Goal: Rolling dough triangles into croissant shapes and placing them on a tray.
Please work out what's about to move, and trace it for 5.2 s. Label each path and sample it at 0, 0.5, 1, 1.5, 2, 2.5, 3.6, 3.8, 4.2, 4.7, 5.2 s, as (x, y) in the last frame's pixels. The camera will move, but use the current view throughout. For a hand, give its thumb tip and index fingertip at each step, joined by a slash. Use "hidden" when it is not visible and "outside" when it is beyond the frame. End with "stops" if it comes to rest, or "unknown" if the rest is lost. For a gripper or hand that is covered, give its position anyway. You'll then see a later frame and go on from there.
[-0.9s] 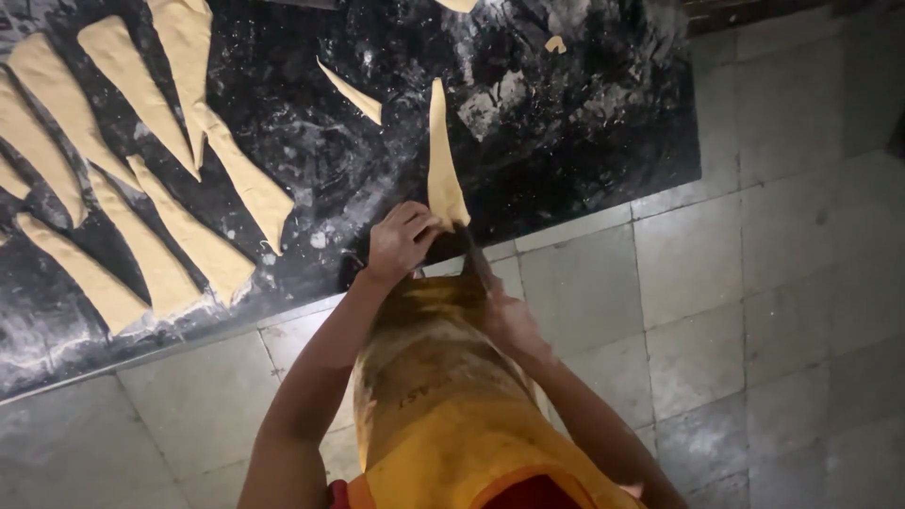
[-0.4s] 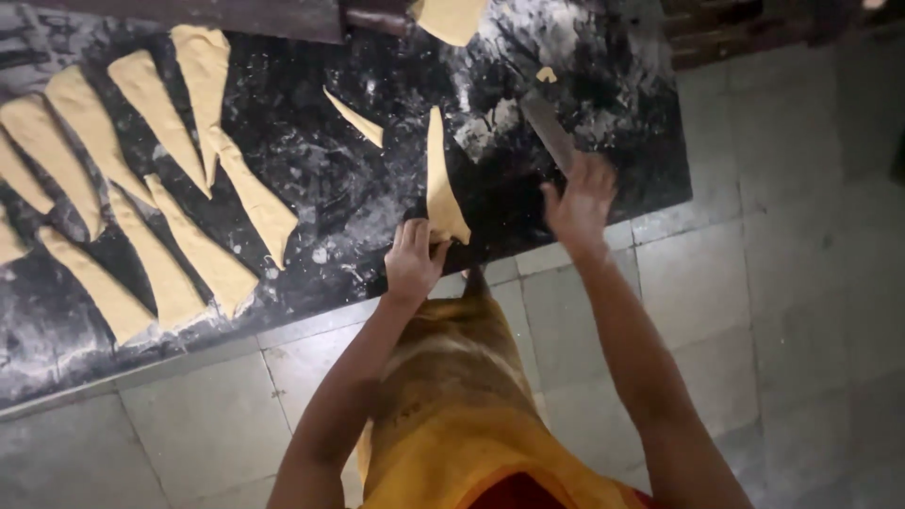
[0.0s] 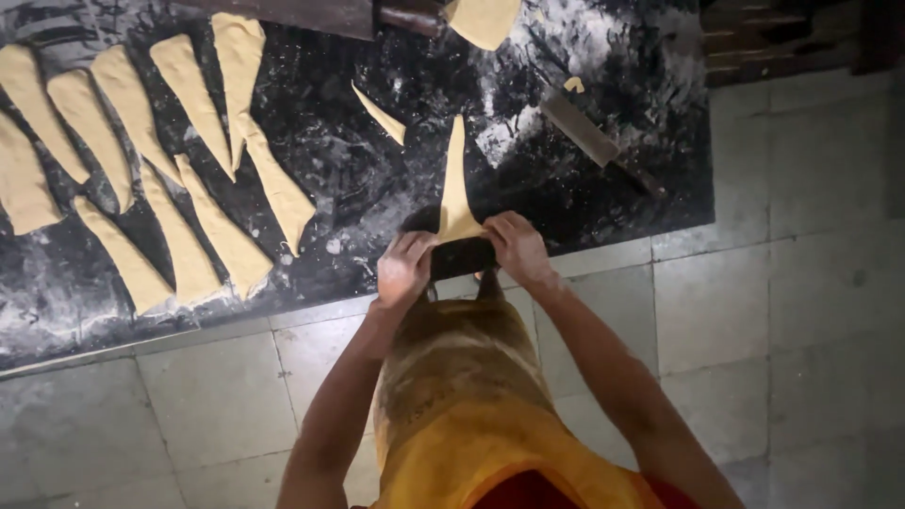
thin dough scrap: (382, 116) (382, 116) (447, 205) hidden hidden hidden hidden hidden hidden hidden hidden
left hand: (430, 245)/(433, 239) (412, 231)/(424, 207) (437, 204)/(443, 195) (437, 250)/(441, 236) (429, 248)/(440, 234) (440, 267)/(447, 238) (444, 255)/(455, 231) (441, 260)/(451, 242) (460, 276)/(449, 236) (459, 261)/(443, 213) (460, 245)/(440, 194)
right hand: (483, 232)/(485, 223) (483, 247)/(483, 228) (479, 224)/(483, 200) (469, 243)/(467, 222) (478, 244)/(469, 227) (471, 259)/(476, 231) (486, 241)/(477, 228) (485, 248)/(475, 234) (471, 260)/(477, 226) (465, 251)/(479, 209) (464, 236)/(481, 191)

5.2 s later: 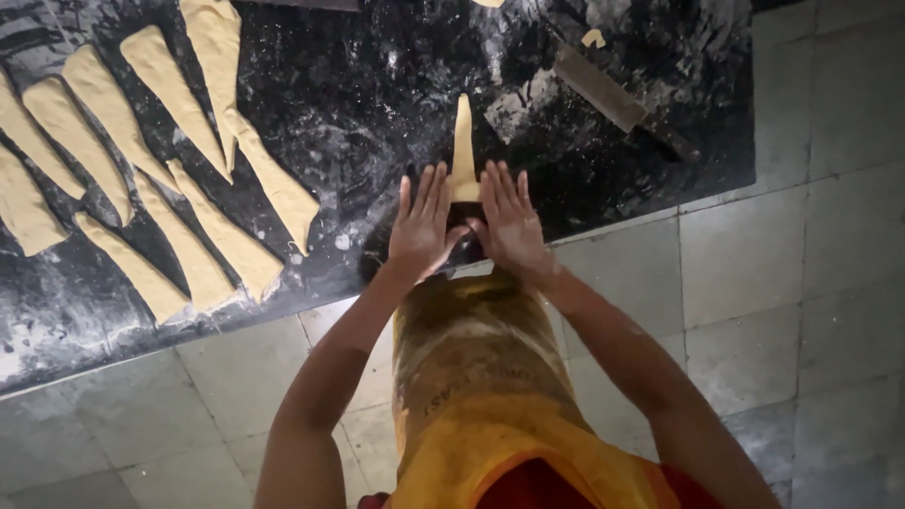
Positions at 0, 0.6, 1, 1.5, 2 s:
left hand: (467, 234)/(443, 181) (469, 222)/(442, 170) (468, 211)/(467, 177) (460, 221)/(461, 204) (461, 230)/(423, 189)
right hand: (471, 224)/(486, 177) (480, 222)/(496, 169) (476, 136)/(487, 98) (455, 133)/(455, 95) (469, 226)/(474, 175)

